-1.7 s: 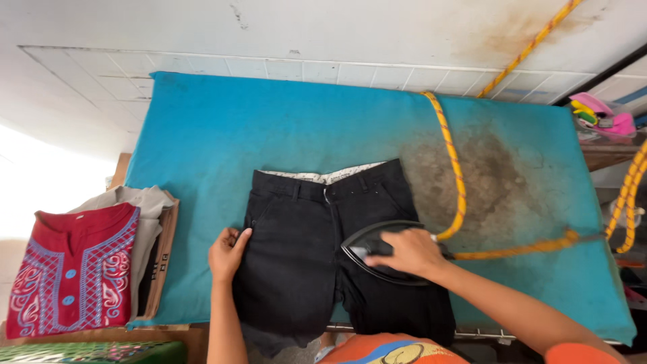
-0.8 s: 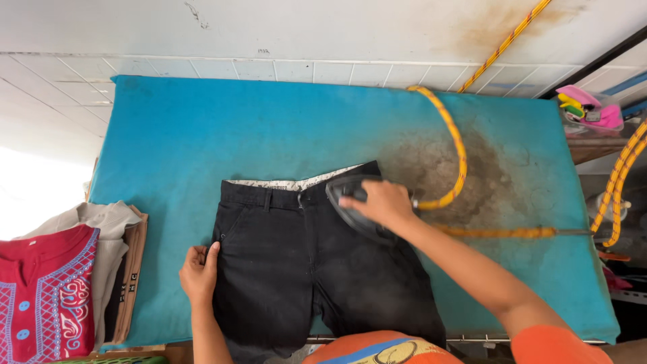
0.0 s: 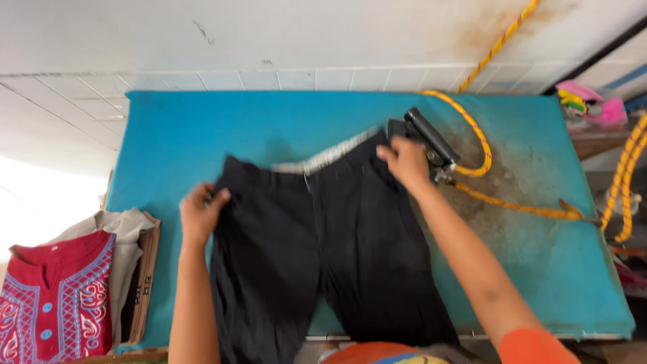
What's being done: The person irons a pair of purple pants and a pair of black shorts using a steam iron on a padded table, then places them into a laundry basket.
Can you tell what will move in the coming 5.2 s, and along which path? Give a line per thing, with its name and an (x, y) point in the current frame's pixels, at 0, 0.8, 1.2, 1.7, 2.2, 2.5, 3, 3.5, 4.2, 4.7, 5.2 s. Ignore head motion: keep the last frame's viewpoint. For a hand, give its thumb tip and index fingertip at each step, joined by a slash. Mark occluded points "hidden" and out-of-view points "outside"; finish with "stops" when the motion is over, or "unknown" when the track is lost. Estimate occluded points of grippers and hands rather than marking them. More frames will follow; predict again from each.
black shorts: (318, 243) (299, 205) (299, 205) (297, 207) (309, 244) (316, 269) (295, 239) stops
black steam iron with yellow hose: (423, 147) (378, 271) (393, 221) (389, 261) (474, 217) (474, 217) (474, 217) (474, 217) (474, 217) (474, 217) (440, 175)
left hand: (225, 199)/(217, 196) (284, 235)/(288, 228) (283, 239)/(281, 232) (191, 298)/(184, 309) unknown
right hand: (379, 156)/(392, 162) (362, 292)/(389, 279) (378, 214)/(405, 222) (380, 264)/(412, 261) (435, 248)/(460, 248) (445, 256)/(457, 257) (421, 167)/(440, 151) (424, 227)/(432, 232) (411, 171)/(414, 171) (368, 208)/(383, 176) (409, 185)/(434, 179)

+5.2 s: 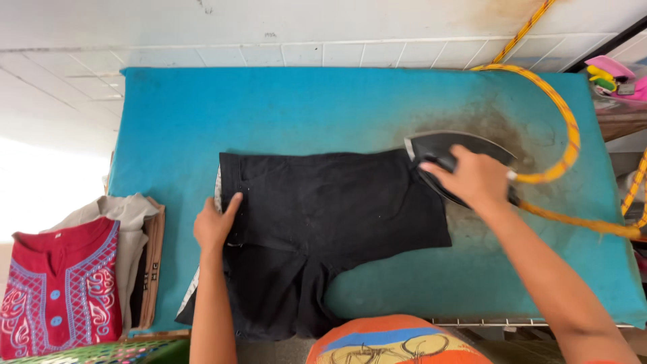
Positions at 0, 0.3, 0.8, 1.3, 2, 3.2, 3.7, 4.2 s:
black shorts: (303, 233) (293, 220) (295, 238) (299, 237) (299, 240) (302, 234) (322, 145) (315, 144)
black steam iron with yellow hose: (457, 167) (321, 239) (331, 201) (409, 184) (388, 191) (482, 168) stops
left hand: (238, 202)/(219, 212) (235, 207)/(220, 215) (233, 205)/(221, 222) (231, 207)/(219, 223) (226, 206)/(216, 226) (224, 213)/(207, 212) unknown
right hand: (424, 178)/(450, 172) (291, 260)/(312, 237) (300, 221)/(325, 204) (387, 172)/(414, 174) (365, 201)/(388, 192) (415, 165)/(427, 151) (442, 92)/(467, 60) (374, 259)/(386, 249)

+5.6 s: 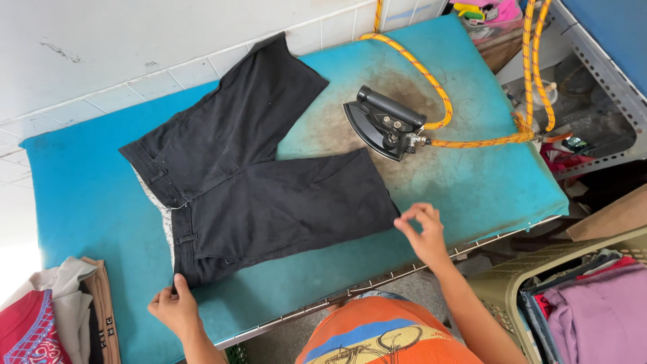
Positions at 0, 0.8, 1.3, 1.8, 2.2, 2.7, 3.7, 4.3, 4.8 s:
black shorts: (248, 170) (246, 184) (246, 178) (243, 180) (243, 180) (239, 184) (254, 185) (257, 184) (259, 187)
black steam iron with yellow hose: (385, 124) (385, 124) (385, 124) (385, 124) (383, 124) (315, 190) (258, 245) (346, 239) (357, 203)
left hand: (179, 282)/(183, 294) (208, 260)/(194, 254) (317, 201)/(316, 191) (311, 186)/(310, 171) (353, 253)/(359, 233) (183, 270)/(176, 274) (177, 272)/(176, 278) stops
right hand: (397, 227)/(401, 229) (381, 222)/(396, 213) (365, 168)/(381, 166) (322, 213)/(330, 179) (369, 115)/(388, 91) (302, 214)/(326, 202) (228, 277)/(250, 248) (331, 276)/(346, 248) (335, 217)/(360, 203)

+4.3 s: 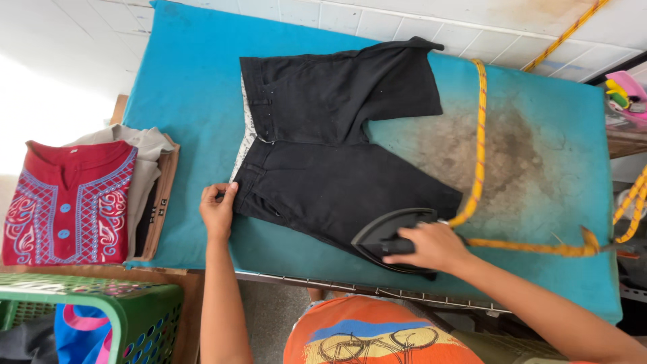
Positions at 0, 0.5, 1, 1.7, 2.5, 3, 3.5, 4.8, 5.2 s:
black shorts: (334, 150) (334, 153) (332, 153) (343, 148) (343, 148) (343, 148) (343, 148) (343, 148) (339, 202)
black steam iron with yellow hose: (402, 243) (430, 215) (425, 179) (498, 157) (476, 155) (391, 191) (519, 164) stops
left hand: (235, 189)/(230, 194) (233, 190)/(229, 194) (228, 192)/(223, 197) (421, 261)/(435, 241) (259, 227)/(258, 222) (278, 197)/(269, 179) (257, 111)/(261, 92) (291, 190)/(304, 168) (394, 164)/(372, 159)
right hand: (387, 269)/(407, 250) (417, 219)/(439, 217) (415, 163)/(438, 171) (448, 187)/(460, 192) (449, 145)/(474, 141) (367, 180)/(390, 175) (481, 119)/(505, 100) (449, 245)/(437, 239) (449, 200)/(452, 198)

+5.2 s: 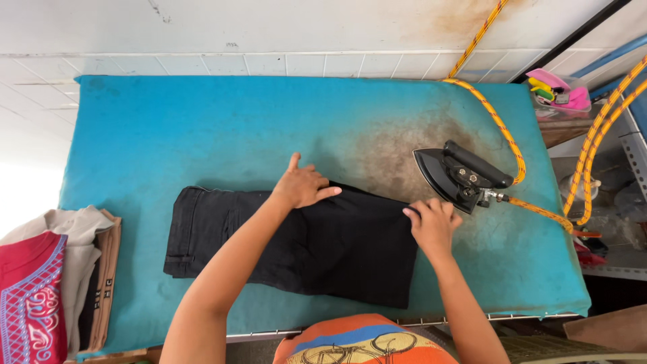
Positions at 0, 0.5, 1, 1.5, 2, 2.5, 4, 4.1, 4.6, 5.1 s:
black shorts: (298, 243) (294, 235) (294, 235) (294, 235) (290, 244) (286, 233) (291, 237) (292, 237) (294, 235) (295, 161)
black steam iron with yellow hose: (460, 177) (460, 177) (460, 177) (428, 170) (333, 230) (318, 266) (376, 208) (397, 212) (464, 190) (464, 190)
left hand: (341, 197)/(323, 193) (339, 198)/(330, 186) (334, 223)/(323, 194) (190, 279)/(173, 284) (188, 272)/(174, 278) (178, 269)/(179, 273) (171, 274)/(170, 281) (171, 274)/(170, 282) (217, 211)/(236, 190) (152, 145)/(173, 143)
right hand: (405, 220)/(409, 217) (377, 220)/(390, 204) (352, 297)/(361, 241) (398, 173)/(426, 166) (300, 226)/(331, 217) (288, 294)/(313, 269) (349, 200)/(373, 200) (375, 198)/(397, 203) (407, 215)/(405, 200) (443, 255)/(437, 244)

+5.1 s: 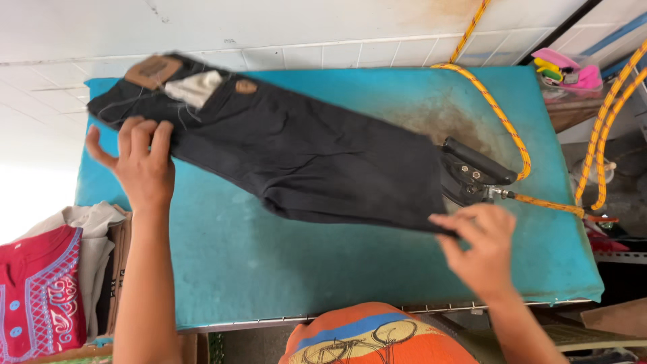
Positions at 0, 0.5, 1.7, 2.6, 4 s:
black shorts: (288, 147) (303, 191) (303, 191) (302, 193) (306, 186)
left hand: (151, 135)/(171, 133) (278, 242)/(274, 229) (270, 149)/(252, 134) (289, 141)/(286, 147) (292, 194)/(280, 174)
right hand: (438, 236)/(432, 225) (389, 215)/(401, 207) (353, 242)/(360, 217) (352, 238)/(358, 216) (431, 172)/(456, 139)

